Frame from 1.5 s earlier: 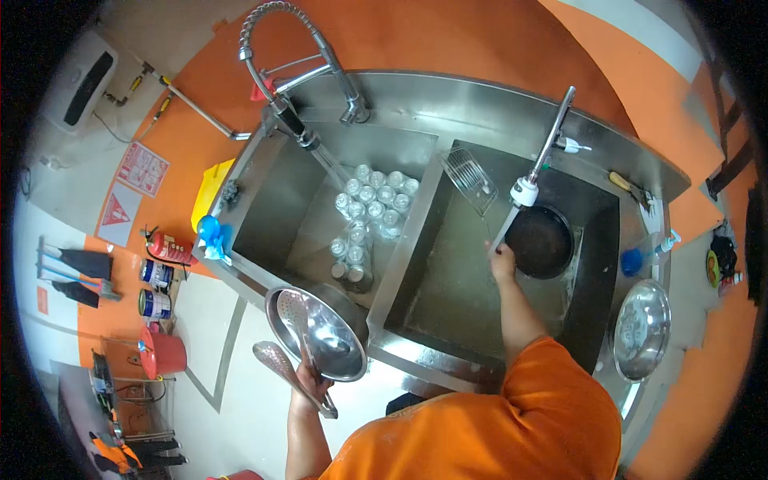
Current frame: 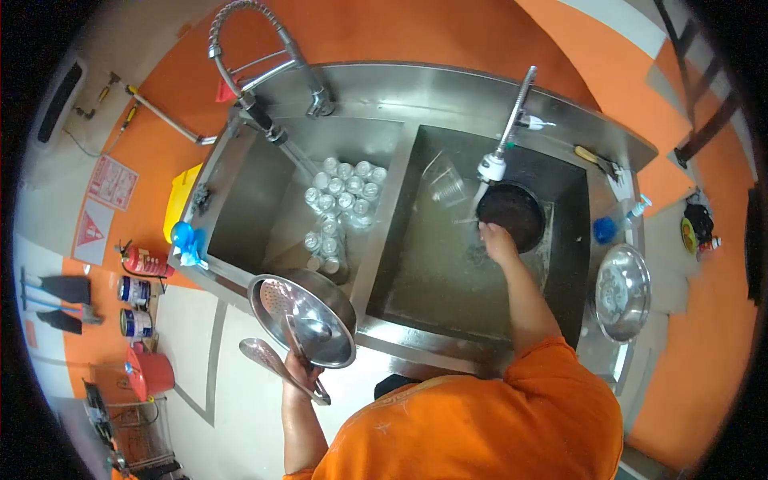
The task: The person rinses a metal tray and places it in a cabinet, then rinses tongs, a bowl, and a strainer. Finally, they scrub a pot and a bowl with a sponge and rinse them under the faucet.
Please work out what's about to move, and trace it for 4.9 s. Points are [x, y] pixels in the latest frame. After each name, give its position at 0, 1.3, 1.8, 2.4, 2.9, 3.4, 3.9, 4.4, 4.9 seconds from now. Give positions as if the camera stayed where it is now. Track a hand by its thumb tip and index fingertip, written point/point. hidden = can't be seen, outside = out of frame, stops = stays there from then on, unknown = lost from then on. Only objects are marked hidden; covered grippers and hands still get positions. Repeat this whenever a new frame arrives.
round wire skimmer strainer: [446, 182] [442, 217] [421, 213] [453, 218] [458, 244] [460, 200] [452, 198] [467, 222] [497, 215]
perforated metal tongs: [287, 350] [294, 368] [293, 357] [296, 356] [295, 357] [300, 354] [301, 354] [303, 344] [303, 340]
smaller steel bowl: [305, 319] [314, 333] [315, 325] [315, 322] [315, 322] [322, 320] [324, 319] [326, 313] [329, 310]
left hand: [295, 340]/[311, 336] [294, 358]/[311, 357] [297, 350]/[314, 350] [301, 348]/[316, 352] [300, 346]/[318, 348] [307, 344]/[323, 347] [308, 342]/[325, 345] [309, 335]/[326, 337] [309, 332]/[325, 336]
right hand: [480, 224]/[482, 237] [469, 241]/[470, 252] [487, 214]/[478, 182] [505, 174]/[483, 164] [487, 260]/[493, 260] [480, 232]/[475, 244] [472, 225]/[469, 239] [492, 247]/[492, 264] [519, 250]/[515, 265]

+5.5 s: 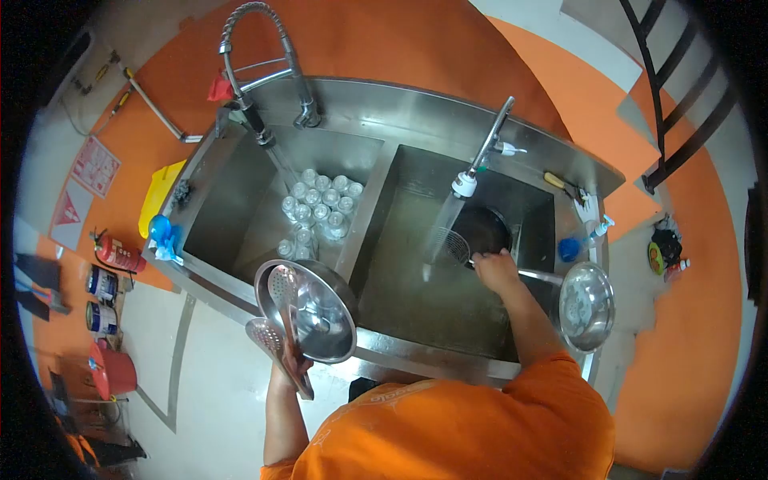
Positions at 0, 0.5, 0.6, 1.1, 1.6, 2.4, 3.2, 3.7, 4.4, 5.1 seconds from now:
round wire skimmer strainer: [449, 247] [448, 234] [446, 232] [429, 231] [440, 269] [522, 321] [423, 161] [569, 216] [423, 181] [418, 157]
perforated metal tongs: [283, 338] [286, 343] [280, 345] [281, 338] [278, 339] [311, 334] [331, 265] [393, 277] [320, 308] [283, 264]
smaller steel bowl: [308, 310] [308, 314] [301, 316] [305, 309] [305, 310] [346, 304] [356, 240] [442, 232] [342, 247] [364, 300]
left hand: [289, 331]/[303, 333] [288, 336]/[301, 340] [286, 339]/[298, 341] [286, 331]/[301, 335] [289, 333]/[305, 336] [327, 323]/[344, 331] [337, 280]/[349, 281] [387, 236]/[400, 202] [360, 259]/[374, 245] [368, 265]/[378, 255]
right hand: [476, 261]/[475, 252] [473, 185]/[451, 171] [475, 185]/[453, 174] [472, 193]/[456, 182] [486, 290]/[484, 284] [559, 346]/[566, 342] [435, 247]/[427, 242] [540, 267]/[536, 259] [418, 261]/[413, 257] [460, 246]/[462, 233]

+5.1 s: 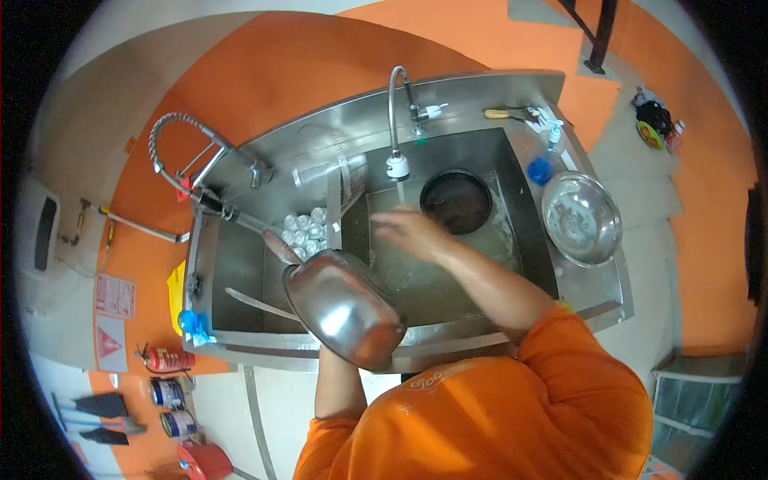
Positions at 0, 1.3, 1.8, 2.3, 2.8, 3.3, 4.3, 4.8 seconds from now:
round wire skimmer strainer: [331, 170] [213, 347] [218, 343] [211, 345] [207, 359] [209, 359] [207, 365] [208, 375]
perforated metal tongs: [266, 305] [255, 431] [260, 424] [252, 420] [264, 403] [267, 404] [266, 405] [268, 411]
smaller steel bowl: [344, 307] [302, 411] [303, 402] [300, 401] [304, 399] [306, 403] stops
larger steel bowl: [581, 218] [397, 214] [362, 213] [374, 211] [429, 219] [386, 221] [399, 205] [378, 173]
left hand: [332, 277]/[342, 264] [271, 415]/[269, 412] [274, 410]/[274, 410] [271, 408]/[269, 405] [274, 418]/[277, 419] [276, 420]/[279, 421] [276, 420]/[281, 424] [280, 427]/[284, 430]
right hand: [390, 227]/[388, 215] [423, 206]/[422, 202] [396, 212]/[394, 206] [388, 206]/[382, 211] [432, 196]/[430, 198] [400, 207]/[381, 205] [419, 204]/[417, 201] [402, 200]/[397, 202]

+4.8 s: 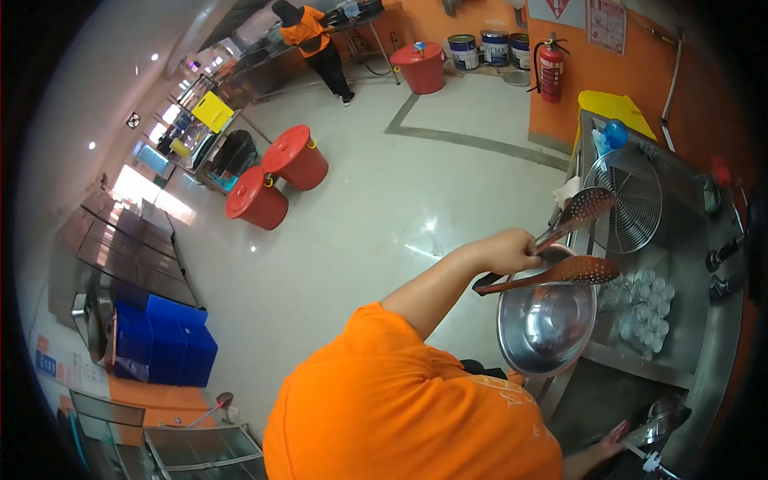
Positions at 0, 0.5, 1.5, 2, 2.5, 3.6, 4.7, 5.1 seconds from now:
round wire skimmer strainer: [620, 200] [623, 201] [652, 236] [657, 234] [661, 241] [644, 223] [663, 246] [670, 263]
perforated metal tongs: [557, 259] [555, 254] [563, 239] [563, 235] [569, 243] [547, 229] [567, 248] [578, 254]
smaller steel bowl: [546, 317] [548, 317] [553, 310] [555, 304] [557, 314] [542, 299] [556, 320] [559, 325]
larger steel bowl: [659, 424] [651, 432] [608, 458] [609, 475] [628, 441] [632, 439] [598, 465] [614, 450]
left hand: [533, 264]/[524, 262] [531, 264]/[525, 262] [567, 277]/[566, 261] [569, 271]/[568, 255] [574, 276]/[573, 262] [555, 261]/[556, 246] [572, 283]/[574, 268] [577, 289]/[579, 276]
right hand: [628, 436]/[629, 427] [628, 438]/[629, 432] outside outside [615, 459]/[628, 448] [621, 451]/[633, 439] outside [584, 478]/[592, 476]

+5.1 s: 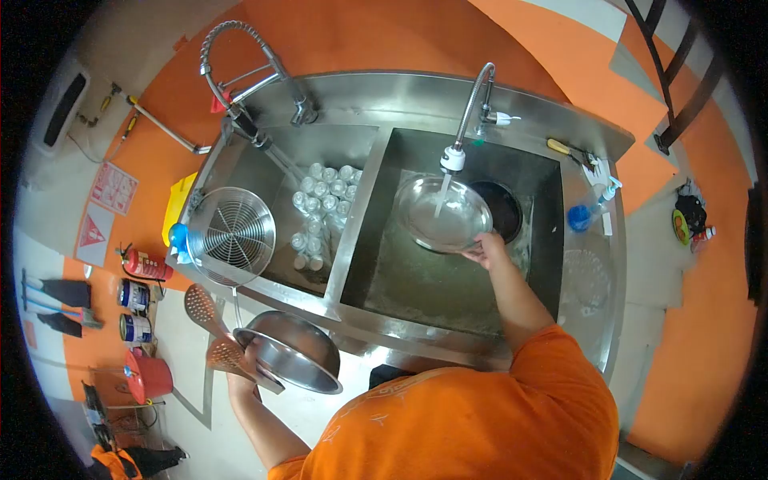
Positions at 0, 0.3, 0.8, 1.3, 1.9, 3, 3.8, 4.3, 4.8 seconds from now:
round wire skimmer strainer: [232, 236] [245, 236] [264, 213] [286, 187] hidden [226, 223] [329, 187] [435, 161] [406, 235]
perforated metal tongs: [227, 346] [244, 337] [250, 317] [280, 261] [296, 274] [241, 326] [399, 278] [418, 279] [367, 330]
smaller steel bowl: [290, 350] [301, 349] [312, 336] [336, 246] [355, 265] [242, 300] [510, 240] [588, 333] [553, 315]
larger steel bowl: [445, 214] [476, 233] [488, 210] [408, 242] [368, 240] [254, 281] [491, 221] [624, 306] [566, 295]
left hand: [254, 343]/[247, 338] [261, 336]/[265, 337] [270, 318]/[273, 318] [310, 269]/[306, 263] [318, 278]/[316, 274] [251, 318]/[252, 314] [419, 270]/[423, 262] [418, 258]/[411, 263] [362, 317]/[354, 316]
right hand: [478, 237]/[478, 224] [500, 242]/[485, 229] [524, 235]/[514, 219] [453, 252]/[458, 233] [418, 255]/[422, 232] [495, 196]/[501, 182] [587, 262]/[597, 252] [633, 315]/[643, 306] [593, 315]/[595, 299]

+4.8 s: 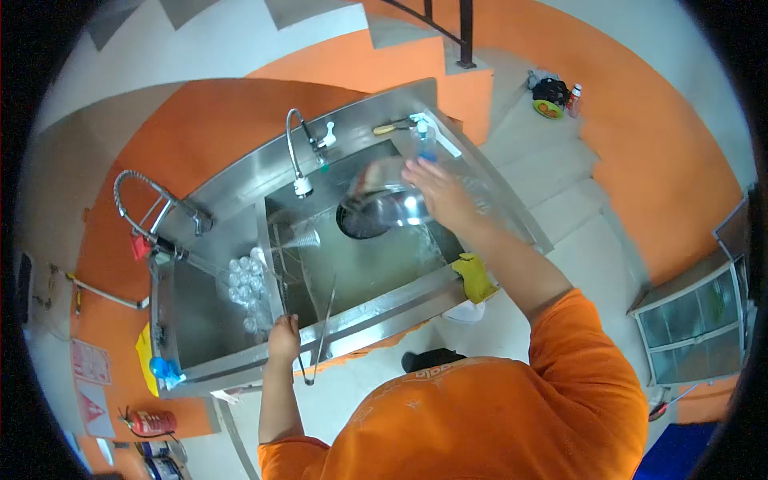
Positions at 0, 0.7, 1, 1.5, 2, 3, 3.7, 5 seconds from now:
round wire skimmer strainer: [288, 244] [268, 246] [364, 253] [670, 288] [696, 274] [710, 268] [720, 266] hidden
perforated metal tongs: [306, 326] [291, 331] [382, 364] [617, 343] [670, 309] [706, 296] [713, 298] hidden
smaller steel bowl: [391, 211] [423, 254] [592, 248] [707, 407] hidden hidden hidden hidden
larger steel bowl: [386, 192] [429, 236] [602, 240] hidden hidden hidden hidden hidden
left hand: [294, 316]/[292, 323] [288, 325]/[289, 334] [386, 365]/[375, 363] [628, 333]/[616, 332] [677, 287]/[669, 284] [707, 287]/[701, 287] [715, 281]/[713, 281] unknown
right hand: [424, 190]/[407, 178] [451, 232]/[443, 216] [607, 274]/[612, 262] unknown

